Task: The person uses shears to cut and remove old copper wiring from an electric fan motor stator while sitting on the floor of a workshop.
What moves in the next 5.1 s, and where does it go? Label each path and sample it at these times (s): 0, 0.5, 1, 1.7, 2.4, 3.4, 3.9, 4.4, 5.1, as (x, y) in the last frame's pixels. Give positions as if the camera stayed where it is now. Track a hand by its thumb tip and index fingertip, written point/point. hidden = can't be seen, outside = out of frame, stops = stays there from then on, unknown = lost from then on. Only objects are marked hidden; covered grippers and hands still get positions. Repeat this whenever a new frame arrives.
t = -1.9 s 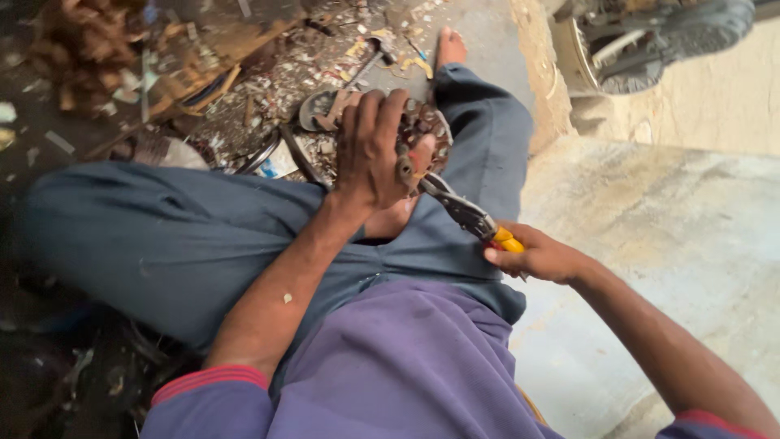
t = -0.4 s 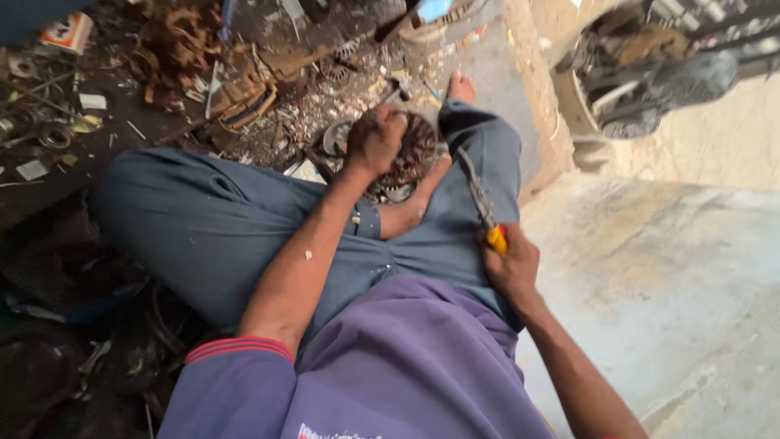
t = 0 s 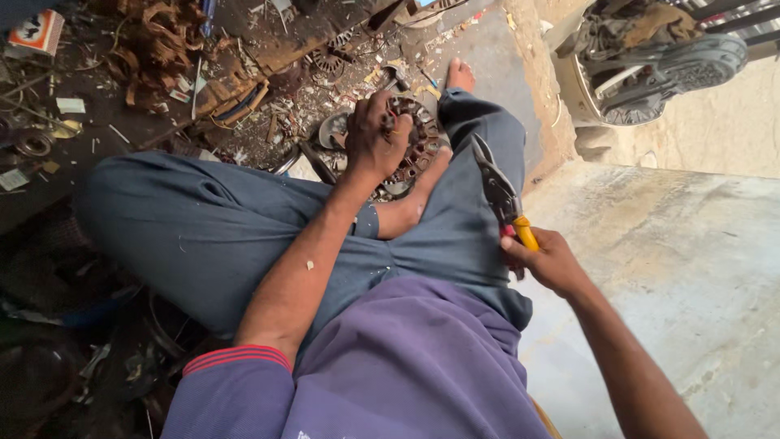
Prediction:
round fan motor stator with copper windings: (399, 139) (399, 138) (419, 146) (405, 130) (402, 132) (399, 140) (410, 154) (428, 135) (413, 137)
metal shears with yellow and red handles: (506, 207) (473, 215) (481, 224) (512, 219) (465, 210) (477, 217) (478, 226) (476, 222) (467, 217)
left hand: (405, 119)/(389, 97) (419, 125)/(397, 92) (434, 144)/(419, 104) (396, 112)/(390, 92) (416, 123)/(397, 86) (419, 135)/(406, 98) (427, 152)/(421, 110) (444, 140)/(440, 93) (434, 143)/(432, 103)
right hand: (502, 242)/(505, 251) (487, 254)/(487, 252) (484, 254)/(488, 256) (503, 235)/(530, 241) (468, 245)/(475, 241) (490, 259)/(489, 258) (488, 261)/(494, 255) (465, 245)/(483, 239) (463, 240)/(477, 236)

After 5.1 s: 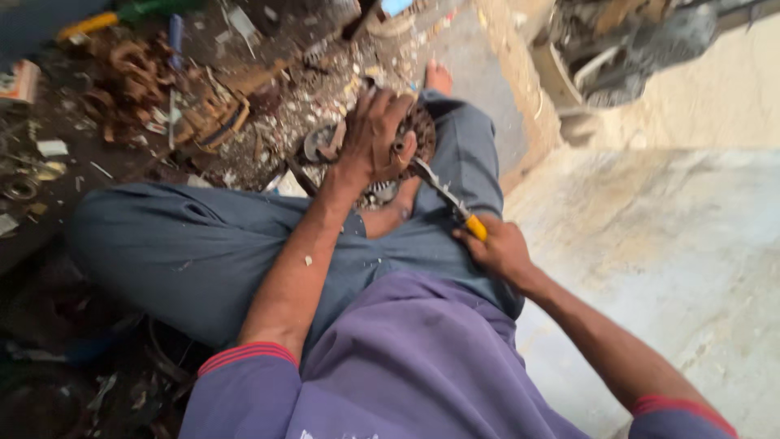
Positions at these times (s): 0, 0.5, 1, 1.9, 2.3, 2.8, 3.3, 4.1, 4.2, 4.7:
round fan motor stator with copper windings: (395, 135) (400, 143) (410, 142) (394, 130) (382, 129) (400, 140) (381, 143) (387, 134) (393, 137) (395, 140)
metal shears with yellow and red handles: (459, 210) (466, 211) (480, 210) (470, 187) (466, 192) (475, 198) (495, 213) (462, 210) stops
left hand: (416, 140)/(411, 100) (418, 152)/(412, 104) (427, 148)/(426, 95) (418, 132)/(404, 88) (397, 128)/(384, 85) (413, 119)/(415, 100) (367, 110)/(373, 107) (398, 120)/(382, 93) (403, 122)/(387, 93) (413, 131)/(397, 99)
right hand: (457, 234)/(471, 228) (462, 233)/(476, 231) (471, 232)/(486, 229) (467, 211)/(479, 202) (472, 217)/(494, 212) (492, 207)/(494, 194) (492, 240)/(505, 255) (474, 243)/(471, 246) (476, 245)/(471, 241) (465, 239)/(477, 234)

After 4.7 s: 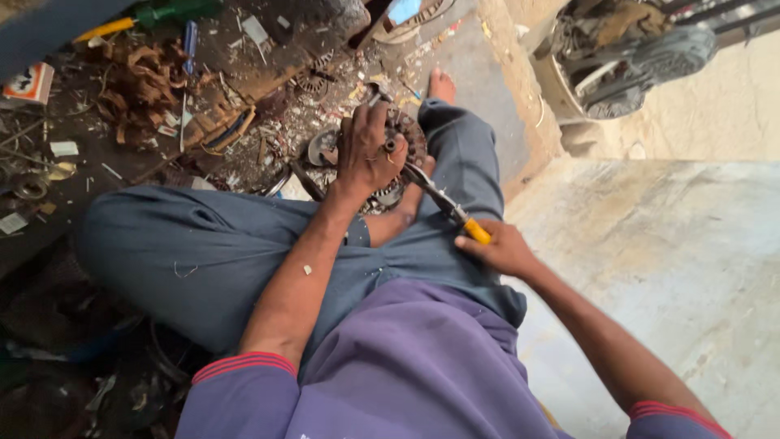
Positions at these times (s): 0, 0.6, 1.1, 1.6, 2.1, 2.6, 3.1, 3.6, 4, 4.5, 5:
round fan motor stator with copper windings: (388, 145) (381, 147) (389, 148) (384, 138) (370, 145) (363, 135) (373, 127) (376, 124) (367, 121) (386, 127) (371, 144)
metal shears with yellow and red handles: (458, 213) (449, 211) (465, 212) (469, 198) (472, 190) (486, 205) (462, 200) (480, 184) (457, 202) (470, 204) (474, 205)
left hand: (404, 137)/(388, 106) (399, 137)/(383, 96) (400, 153)/(391, 104) (405, 136)/(387, 93) (379, 128)/(362, 106) (350, 113)/(349, 107) (388, 110)/(359, 84) (374, 96)/(364, 90) (379, 103)/(351, 76) (400, 121)/(374, 84) (373, 130)/(361, 114)
right hand: (459, 242)/(471, 236) (447, 235)/(465, 232) (475, 245)/(476, 226) (471, 224)/(481, 212) (464, 205)/(477, 201) (483, 229)/(500, 235) (476, 237)/(472, 230) (495, 227)/(486, 222) (471, 243)/(469, 240) (475, 237)/(478, 220) (474, 228)/(491, 217)

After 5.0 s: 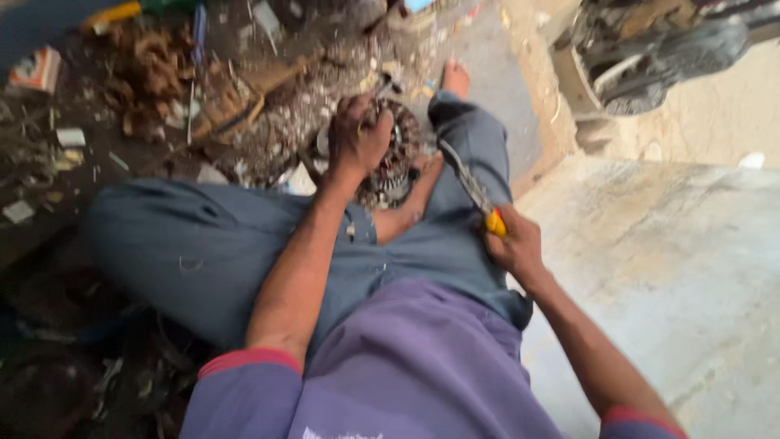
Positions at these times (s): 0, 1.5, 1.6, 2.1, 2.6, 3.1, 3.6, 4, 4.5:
round fan motor stator with copper windings: (381, 137) (391, 129) (388, 132) (392, 134) (389, 134) (392, 129) (392, 120) (390, 115) (403, 131)
metal shears with yellow and red handles: (484, 205) (465, 204) (464, 206) (461, 206) (468, 201) (470, 178) (483, 159) (472, 166) (482, 188)
left hand: (385, 122)/(373, 105) (408, 125)/(406, 93) (409, 128)/(404, 94) (410, 128)/(404, 94) (405, 127)/(397, 87) (415, 129)/(407, 103) (409, 119)/(399, 85) (417, 116)/(406, 80) (415, 137)/(405, 90)
right hand: (482, 228)/(500, 218) (460, 229)/(472, 220) (461, 231)/(473, 222) (455, 226)/(471, 222) (478, 229)/(488, 222) (479, 209)/(479, 204) (472, 189)/(474, 180) (468, 198)/(473, 187) (478, 210)/(489, 209)

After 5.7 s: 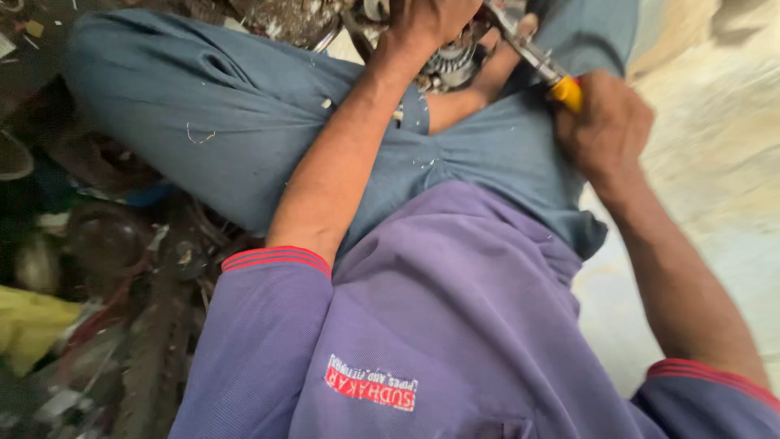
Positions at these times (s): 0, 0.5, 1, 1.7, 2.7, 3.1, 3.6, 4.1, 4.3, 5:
round fan motor stator with copper windings: hidden hidden (448, 9) outside outside outside outside outside outside outside
metal shears with yellow and red handles: (546, 71) (556, 74) (583, 110) (617, 99) (581, 62) (566, 131) (550, 178) (686, 298) stops
right hand: (564, 93)/(583, 88) (556, 108)/(592, 97) (578, 126)/(605, 128) (606, 132)/(629, 124) (555, 112)/(536, 110) (582, 180)/(566, 187) (592, 193)/(622, 156) (647, 230)/(714, 157) (615, 232)/(665, 167) (610, 297)/(721, 220)

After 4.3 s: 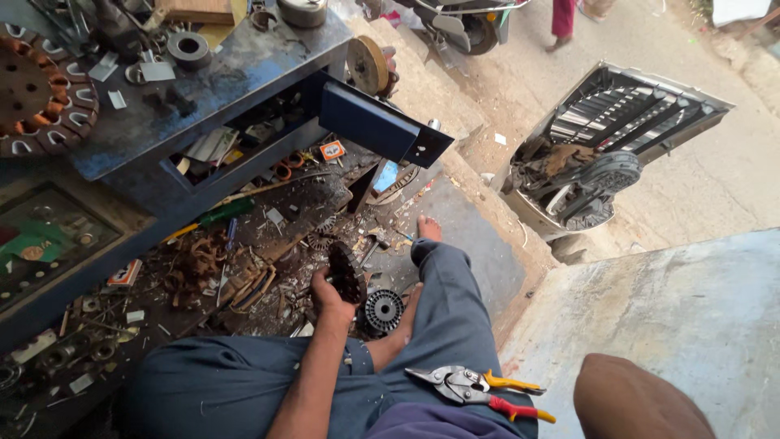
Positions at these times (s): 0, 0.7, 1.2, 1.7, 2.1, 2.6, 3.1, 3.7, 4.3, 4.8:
round fan motor stator with copper windings: (345, 273) (352, 268) (368, 259) (367, 263) (369, 262) (389, 262) (396, 274) (393, 269) (390, 265) (393, 260)
metal shears with yellow and red handles: (475, 388) (475, 388) (497, 376) (466, 324) (451, 324) (468, 319) (466, 321) (466, 317) (463, 313) (462, 305)
left hand: (327, 263)/(344, 258) (334, 259)/(350, 254) (362, 244)/(349, 233) (370, 247)/(350, 234) (381, 251)/(359, 233) (398, 261)/(376, 231) (409, 272)/(392, 240) (400, 263)/(382, 236) (397, 261)/(378, 233) (401, 259)/(384, 237)
right hand: (474, 378)/(477, 333) (464, 408)/(471, 342) (541, 410)/(536, 391) (485, 369)/(488, 362) (469, 363)/(471, 362) (483, 349)/(486, 338) (474, 345)/(484, 344) (475, 340)/(498, 336) (469, 329)/(485, 321) (469, 326)/(483, 316)

